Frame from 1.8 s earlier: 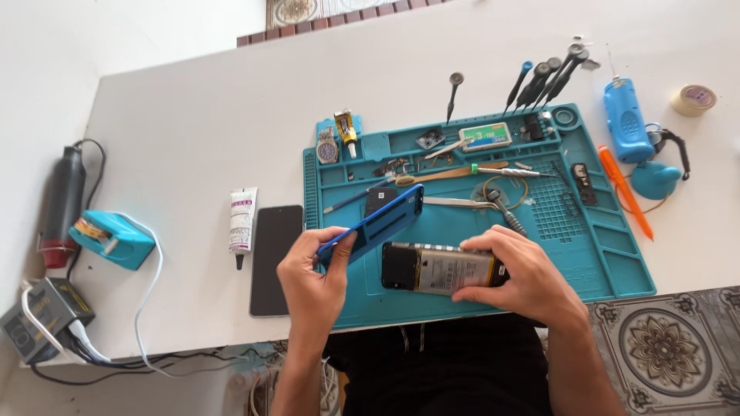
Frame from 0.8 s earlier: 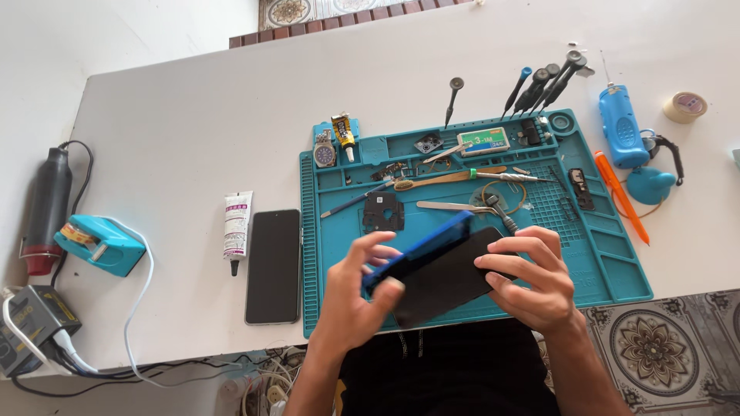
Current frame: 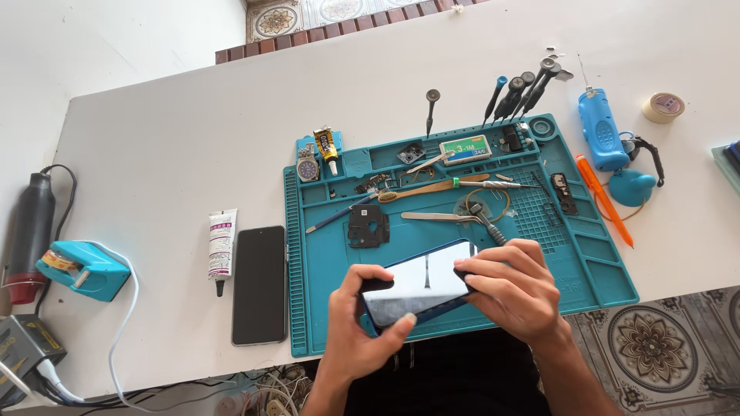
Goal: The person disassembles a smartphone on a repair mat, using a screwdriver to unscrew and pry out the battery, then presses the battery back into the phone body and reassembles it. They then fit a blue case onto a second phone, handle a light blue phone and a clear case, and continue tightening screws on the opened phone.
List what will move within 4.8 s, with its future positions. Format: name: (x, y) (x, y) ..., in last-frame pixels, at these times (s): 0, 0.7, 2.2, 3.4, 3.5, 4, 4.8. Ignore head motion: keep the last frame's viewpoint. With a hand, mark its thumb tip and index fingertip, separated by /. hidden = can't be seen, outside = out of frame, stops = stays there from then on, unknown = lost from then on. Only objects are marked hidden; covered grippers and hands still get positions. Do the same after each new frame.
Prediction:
blue phone back cover: (423, 310) (425, 237) (405, 235) (415, 243) (413, 240) (423, 278) (413, 296)
opened black smartphone body: (419, 284) (431, 271) (412, 266) (422, 280) (420, 277) (425, 291) (396, 306)
left hand: (410, 318)/(389, 277) (411, 320)/(376, 250) (368, 302)/(338, 250) (378, 322)/(344, 256) (376, 319)/(346, 261) (373, 300)/(381, 283) (400, 303)/(395, 293)
right hand: (455, 290)/(469, 279) (489, 265)/(485, 215) (484, 271)/(470, 220) (471, 309)/(488, 217) (471, 303)/(492, 216) (470, 273)/(463, 256) (460, 289)/(454, 280)

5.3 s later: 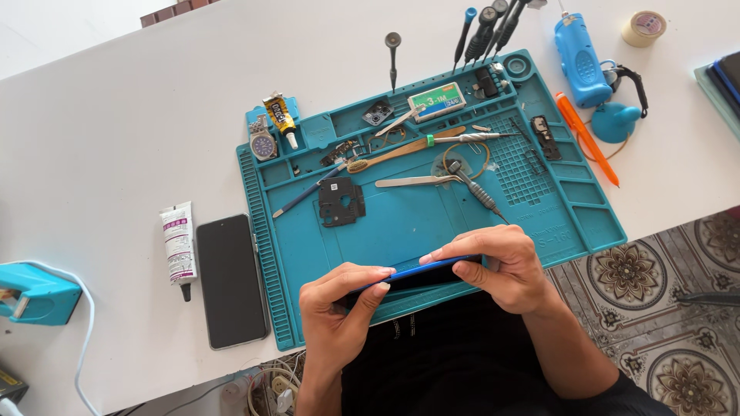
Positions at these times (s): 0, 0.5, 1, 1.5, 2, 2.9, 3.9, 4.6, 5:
blue phone back cover: (410, 272) (423, 253) (426, 233) (401, 213) (398, 227) (416, 253) (403, 244) (438, 226) (358, 275)
opened black smartphone body: (414, 282) (426, 271) (428, 257) (402, 239) (400, 245) (424, 278) (411, 279) (411, 282) (373, 286)
left hand: (386, 283)/(388, 270) (380, 279)/(377, 256) (401, 290)/(393, 273) (369, 275)/(372, 269) (365, 279)/(366, 275) (390, 276)/(391, 261) (385, 273)/(390, 262) (403, 281)/(398, 255) (361, 282)/(337, 269)
right hand: (450, 269)/(437, 256) (481, 242)/(467, 237) (491, 219)/(473, 214) (470, 235)/(454, 199) (468, 239)/(452, 214) (465, 244)/(463, 245) (445, 264)/(435, 254) (446, 262)/(438, 270) (409, 293)/(408, 278)

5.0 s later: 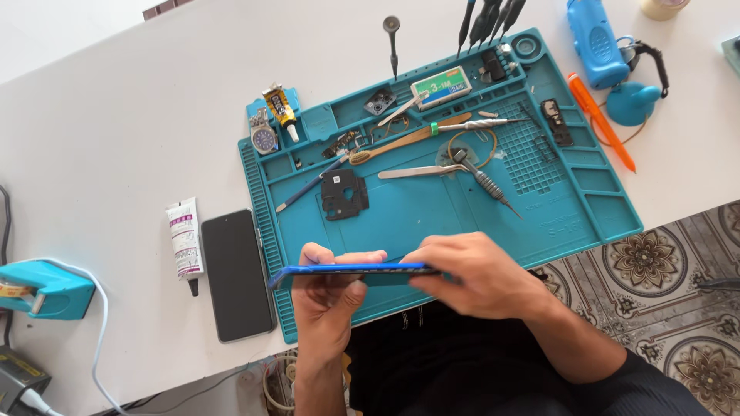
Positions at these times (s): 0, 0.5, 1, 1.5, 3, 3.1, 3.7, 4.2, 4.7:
blue phone back cover: (361, 269) (420, 257) (426, 265) (415, 271) (384, 265) (384, 265) (377, 262) (376, 261) (388, 239)
opened black smartphone body: (376, 280) (422, 264) hidden hidden hidden hidden hidden hidden (389, 256)
left hand: (363, 276)/(339, 264) (392, 274)/(383, 251) (392, 272)/(389, 266) (410, 276)/(398, 261) (365, 265)/(366, 262) (364, 265)/(366, 262) (358, 264)/(355, 259) (359, 261)/(304, 235) (328, 274)/(342, 257)
right hand: (412, 287)/(411, 272) (467, 256)/(456, 237) (466, 266)/(458, 248) (450, 278)/(440, 257) (436, 263)/(421, 242) (436, 262)/(423, 245) (429, 265)/(413, 241) (436, 266)/(422, 244) (456, 236)/(437, 225)

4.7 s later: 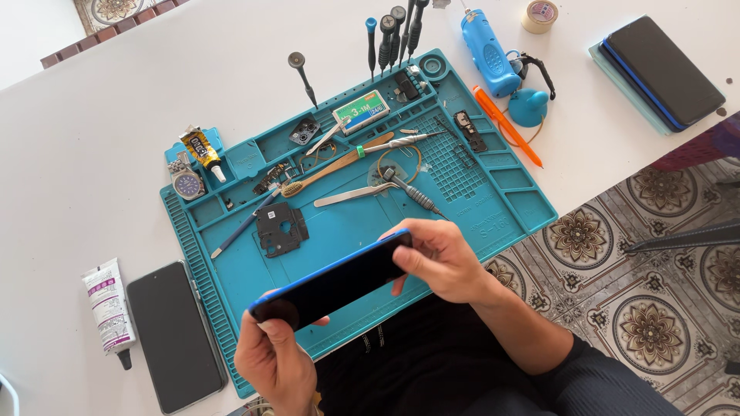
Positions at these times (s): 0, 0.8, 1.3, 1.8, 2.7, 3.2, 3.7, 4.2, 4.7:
blue phone back cover: (330, 268) (352, 302) (363, 309) (369, 266) (374, 295) (372, 307) (372, 304) (378, 327) (306, 334)
opened black smartphone body: (333, 284) (357, 310) (368, 319) (371, 282) (378, 304) hidden hidden hidden hidden
left hand: (272, 315)/(287, 294) (306, 326)/(314, 308) (344, 325)/(338, 311) (311, 306)/(317, 294) (297, 329)/(336, 299) (323, 322)/(338, 293) (330, 325)/(346, 306) (336, 356)/(365, 293) (316, 399)/(283, 288)
right hand: (394, 253)/(375, 245) (391, 288)/(382, 273) (386, 306)/(381, 291) (411, 251)/(404, 248) (417, 273)/(410, 269) (409, 291)/(402, 281) (402, 296)/(401, 279) (417, 323)/(407, 298) (354, 343)/(316, 260)

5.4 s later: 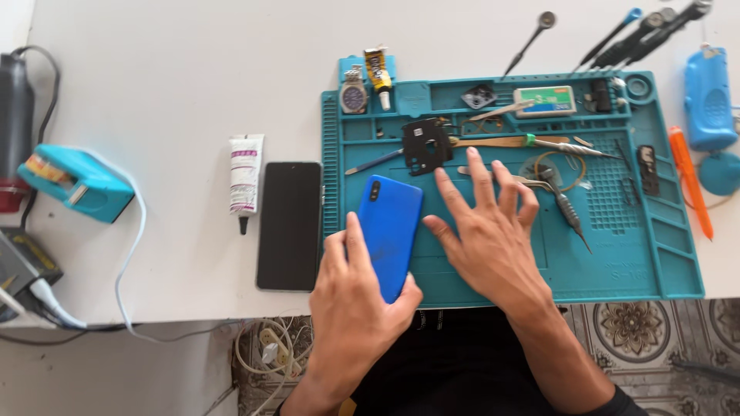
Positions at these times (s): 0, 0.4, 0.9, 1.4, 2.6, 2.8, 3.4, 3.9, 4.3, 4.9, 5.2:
blue phone back cover: (388, 231) (394, 233) (383, 219) (396, 216) stops
light blue phone in clear case: (289, 225) (289, 225) (289, 225) (289, 225) (280, 215) (322, 235) (342, 250) (339, 250) (360, 220) (340, 250) (338, 245)
black plastic motherboard cover: (427, 146) (427, 146) (427, 146) (427, 146) (427, 146) (427, 146) (427, 146) (445, 122) (446, 99) stops
blue-handled blade tool: (380, 159) (380, 159) (380, 159) (380, 159) (380, 159) (380, 159) (380, 159) (380, 159) (381, 161) (386, 178) (376, 205)
left hand: (407, 277)/(346, 213) (419, 276)/(354, 215) (417, 253)/(348, 202) (329, 250)/(244, 214) (316, 251)/(264, 203) (345, 271)/(323, 216) (368, 277)/(349, 233) (362, 279)/(346, 235) (386, 239)/(363, 203) (372, 237)/(342, 218) (371, 235)/(342, 209)
right hand: (427, 223)/(440, 176) (427, 232)/(439, 185) (418, 253)/(414, 224) (409, 279)/(401, 231) (386, 309)/(389, 243) (446, 255)/(458, 203) (458, 184)/(460, 126) (444, 111)/(447, 100) (403, 167)/(398, 149) (415, 201)/(403, 177) (419, 249)/(393, 219)

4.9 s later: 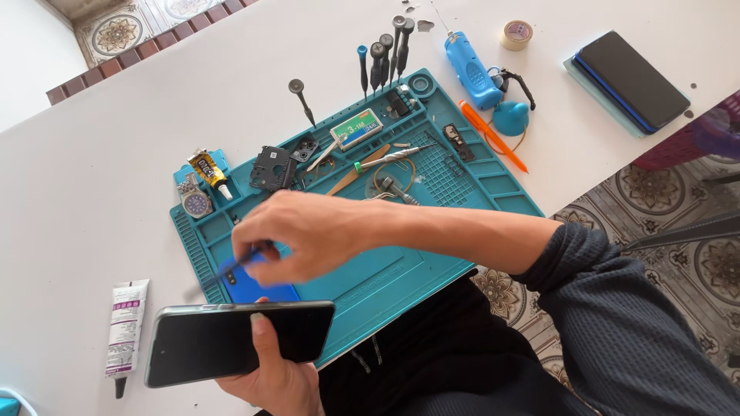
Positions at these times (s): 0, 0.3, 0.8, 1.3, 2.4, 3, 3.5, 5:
light blue phone in clear case: (239, 342) (231, 341) (244, 337) (258, 335) (282, 287) (326, 264) (327, 264) (331, 273)
blue-handled blade tool: (231, 268) (224, 297) (267, 312) (317, 340) (350, 303) (419, 248) (417, 252) (413, 277)
left hand: (258, 317)/(229, 312) (252, 317)/(222, 306) (280, 312)/(242, 309) (291, 315)/(255, 308) (309, 286)/(244, 283) (351, 262)/(317, 259) (344, 261)/(322, 259) (353, 279)/(328, 251)
right hand: (258, 277)/(243, 260) (273, 317)/(247, 301) (323, 318)/(289, 297) (347, 332)/(315, 309) (381, 306)/(333, 276) (413, 275)/(384, 250) (406, 281)/(386, 253) (398, 285)/(394, 258)

